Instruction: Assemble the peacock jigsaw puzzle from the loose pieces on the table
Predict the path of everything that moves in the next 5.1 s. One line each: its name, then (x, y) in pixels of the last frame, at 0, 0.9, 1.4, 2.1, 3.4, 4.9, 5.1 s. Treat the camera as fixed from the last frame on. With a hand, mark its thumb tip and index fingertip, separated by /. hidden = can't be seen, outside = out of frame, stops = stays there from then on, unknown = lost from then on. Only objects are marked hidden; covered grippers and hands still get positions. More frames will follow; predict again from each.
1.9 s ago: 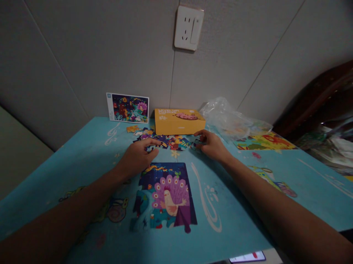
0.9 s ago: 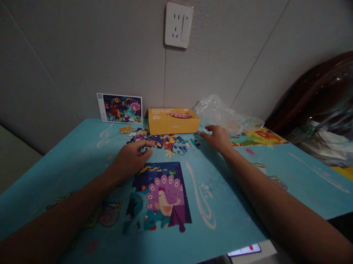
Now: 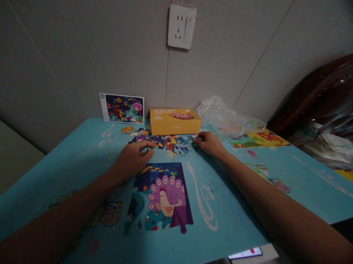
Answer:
left hand: (154, 151)/(156, 149) (154, 151)/(157, 149) (155, 151)/(157, 149) (154, 151)/(157, 150) (149, 148)/(153, 146) (162, 154)/(164, 148) (162, 153)/(160, 152)
right hand: (195, 139)/(196, 139) (197, 139)/(193, 137) (180, 144)/(178, 139) (177, 148)/(174, 140) (185, 146)/(181, 142) (170, 152)/(172, 159) (173, 148)/(178, 159)

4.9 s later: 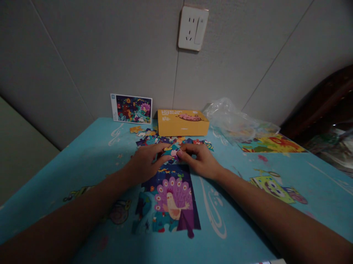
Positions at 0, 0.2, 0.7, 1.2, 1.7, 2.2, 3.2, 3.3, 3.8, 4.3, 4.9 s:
teal and pink patterned puzzle piece: (173, 153) (175, 152) (193, 141) (192, 143) hidden hidden hidden hidden hidden hidden hidden
purple patterned puzzle piece: hidden hidden (169, 148) (171, 151) (179, 146) hidden hidden hidden hidden hidden hidden
reddish brown puzzle piece: hidden hidden hidden hidden (169, 153) (170, 151) (192, 141) (193, 142) hidden hidden hidden
blue and red puzzle piece: hidden hidden hidden hidden hidden hidden hidden (149, 142) (151, 141) (197, 139) (194, 143)
left hand: (170, 155)/(172, 149) (170, 154)/(167, 153) (164, 147)/(163, 149) (167, 149)/(162, 152) (164, 149)/(166, 150) (163, 148)/(164, 149) unknown
right hand: (178, 153)/(180, 161) (180, 149)/(185, 161) (197, 137)/(199, 142) (198, 140)/(200, 141) (183, 149)/(187, 154) (199, 139)/(201, 139) (199, 137)/(201, 139) (198, 138)/(202, 138) (192, 139)/(193, 140) (199, 136)/(200, 139) (185, 143)/(186, 141)

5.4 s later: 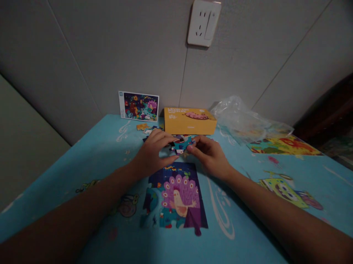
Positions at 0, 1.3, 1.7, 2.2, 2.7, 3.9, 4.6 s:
dark red puzzle piece: hidden hidden hidden (169, 146) (170, 148) (148, 154) (148, 154)
left hand: (178, 155)/(178, 143) (165, 148)/(166, 138) (163, 146)/(164, 141) (168, 151)/(168, 142) (167, 151)/(170, 144) (145, 136)/(143, 138) (156, 140)/(156, 134)
right hand: (188, 148)/(191, 149) (190, 142)/(193, 134) (183, 151)/(182, 150) (188, 147)/(189, 151) (181, 157)/(177, 147) (184, 156)/(181, 149) (185, 155)/(183, 149)

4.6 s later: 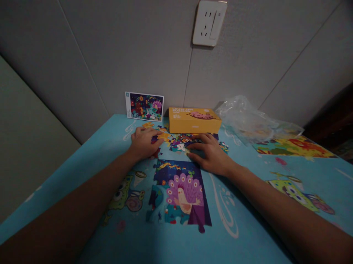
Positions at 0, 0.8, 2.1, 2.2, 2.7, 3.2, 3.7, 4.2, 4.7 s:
teal puzzle piece with yellow leaves: hidden hidden (185, 148) (183, 150) (183, 154) (189, 155) (207, 213) (208, 240) (204, 233)
left hand: (161, 139)/(160, 133) (147, 127)/(143, 122) (178, 142)/(185, 140) (180, 145)/(187, 140) (184, 160)/(189, 144) (182, 152)/(181, 158) (185, 224)/(203, 192) (184, 224)/(202, 185) (183, 221)/(202, 182)
right hand: (189, 154)/(187, 148) (190, 153)/(187, 148) (187, 148)/(194, 159) (188, 149)/(194, 159) (188, 148)/(188, 154) (191, 147)/(196, 154) (209, 216)/(203, 204) (209, 250)/(204, 208) (200, 238)/(210, 210)

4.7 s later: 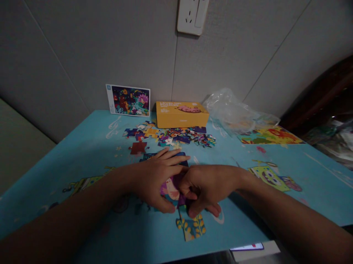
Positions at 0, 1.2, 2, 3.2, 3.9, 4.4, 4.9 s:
partly assembled peacock puzzle: (166, 186) (163, 173) (162, 180) stops
teal puzzle piece with yellow leaves: (191, 224) (182, 205) (190, 185) (180, 146) (179, 143) stops
left hand: (171, 215)/(190, 175) (169, 197)/(185, 155) (167, 195)/(185, 163) (159, 132)/(156, 130) (164, 143)/(163, 133) (167, 142)/(162, 130) (159, 137)/(160, 126)
right hand: (187, 230)/(197, 201) (192, 224)/(192, 199) (202, 195)/(192, 170) (184, 149)/(189, 150) (185, 143)/(183, 142) (183, 148)/(179, 147) (179, 148)/(177, 148)

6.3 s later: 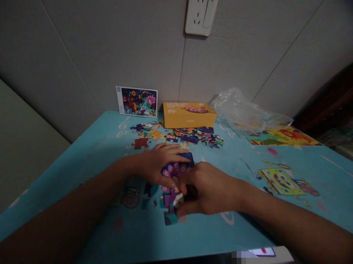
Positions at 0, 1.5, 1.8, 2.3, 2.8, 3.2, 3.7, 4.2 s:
puzzle piece with white rabbit: (175, 206) (176, 230) (175, 231) (175, 230) (176, 224) stops
left hand: (174, 190)/(192, 164) (176, 210)/(190, 183) (172, 191)/(192, 177) (174, 183)/(194, 173) (174, 183)/(194, 171) stops
right hand: (178, 218)/(189, 201) (185, 249)/(178, 211) (187, 254)/(171, 214) (190, 262)/(175, 215) (187, 256)/(183, 212) (181, 236)/(178, 214) (183, 242)/(172, 204) (184, 241)/(172, 202)

